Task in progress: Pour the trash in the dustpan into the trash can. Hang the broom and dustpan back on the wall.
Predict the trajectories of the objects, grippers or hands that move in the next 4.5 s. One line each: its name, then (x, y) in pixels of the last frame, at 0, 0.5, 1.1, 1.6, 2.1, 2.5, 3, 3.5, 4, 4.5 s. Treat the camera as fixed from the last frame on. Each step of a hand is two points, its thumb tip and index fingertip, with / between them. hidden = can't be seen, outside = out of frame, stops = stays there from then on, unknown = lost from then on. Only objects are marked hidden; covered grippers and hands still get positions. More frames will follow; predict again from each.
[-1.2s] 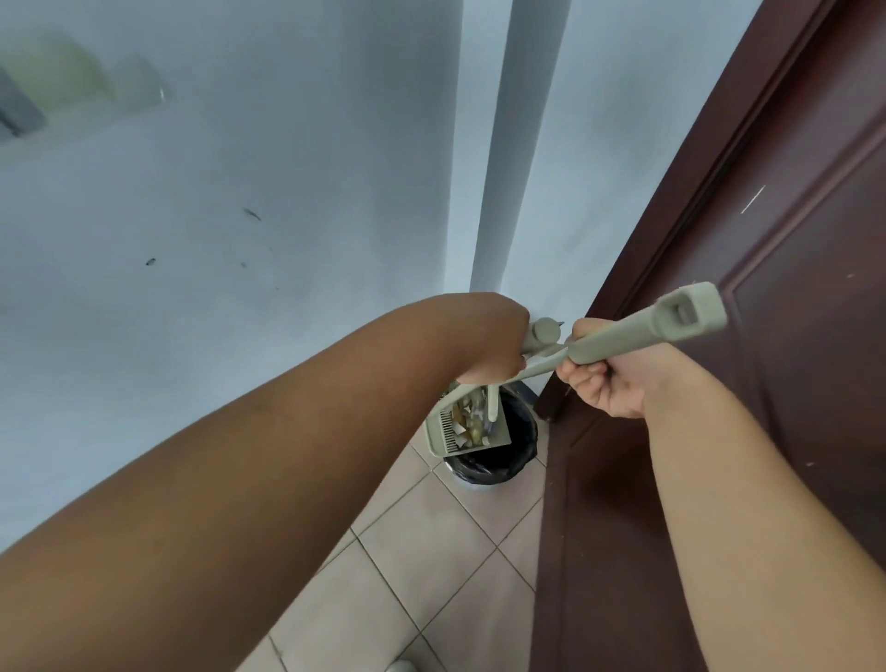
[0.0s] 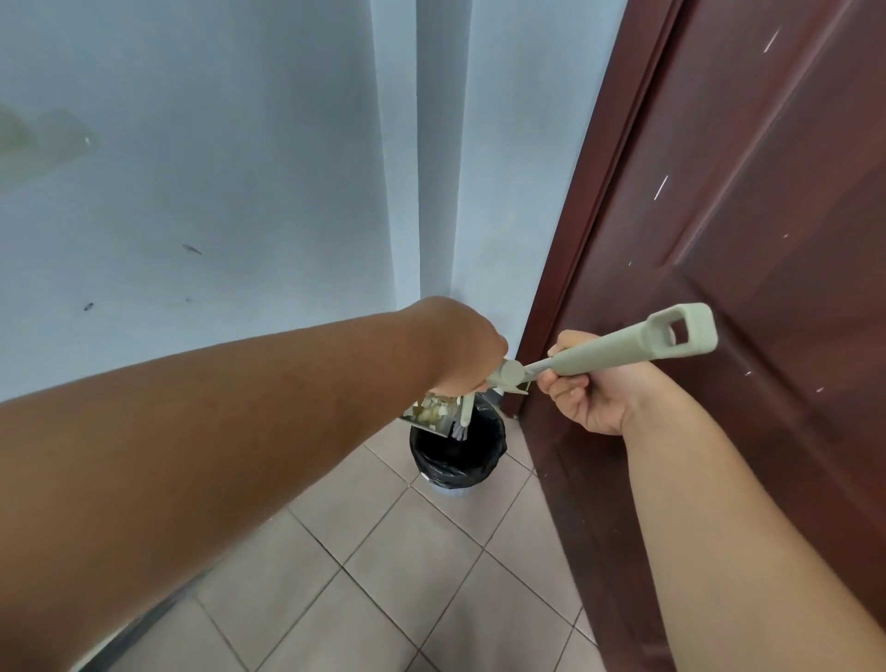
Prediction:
gray-green long-handled broom: (537, 369) (544, 396) (545, 405) (548, 395) (540, 425) (543, 409) (538, 367) (497, 319) (294, 281) (142, 265)
gray-green long-handled dustpan: (435, 413) (436, 434) (431, 440) (440, 437) (440, 436) (453, 437) (456, 424) (456, 409) (318, 406) (162, 421)
pile of trash scraps: (435, 412) (442, 431) (452, 455) stops
left hand: (484, 367)/(476, 356) (479, 391)/(479, 375) (485, 398)/(478, 382) (494, 384)/(486, 373) (491, 381)/(480, 368) (506, 383)/(492, 368) (505, 358)/(482, 343) (456, 317)/(430, 309) (303, 299)/(269, 288) (99, 286)/(61, 280)
right hand: (542, 357)/(544, 364) (562, 374)/(569, 382) (557, 382)/(564, 393) (552, 377)/(557, 386) (544, 417)/(550, 430) (552, 404)/(557, 404) (545, 343)/(556, 353) (500, 274)/(518, 278) (278, 225)/(296, 245) (122, 196)/(115, 239)

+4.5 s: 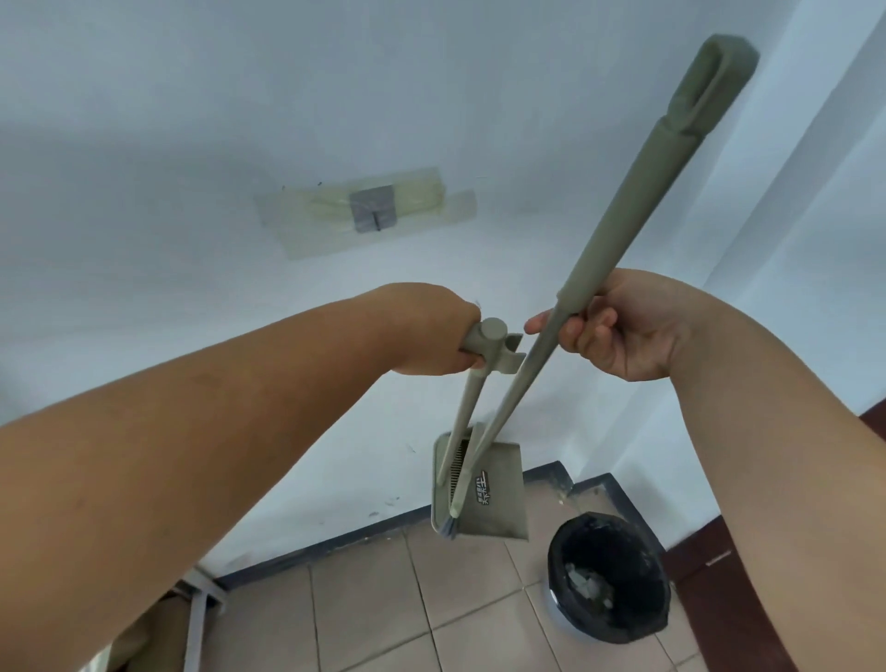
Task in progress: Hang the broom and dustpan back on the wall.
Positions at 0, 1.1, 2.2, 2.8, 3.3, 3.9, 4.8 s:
gray-green long-handled broom: (536, 356) (432, 309) (382, 297) (378, 294) (406, 308) (405, 318) (402, 327)
gray-green long-handled dustpan: (482, 486) (448, 480) (388, 494) (405, 500) (423, 524) (413, 514) (415, 491)
left hand: (481, 352)/(459, 337) (392, 279)/(361, 272) (350, 279)/(322, 267) (344, 264)/(322, 245) (400, 265)/(372, 252) (407, 267)/(391, 267) (400, 299)/(378, 289)
right hand: (548, 298)/(530, 331) (412, 255)/(417, 256) (366, 240)/(363, 238) (366, 289)/(357, 280) (392, 277)/(402, 282) (412, 281)/(412, 289) (402, 302)/(408, 311)

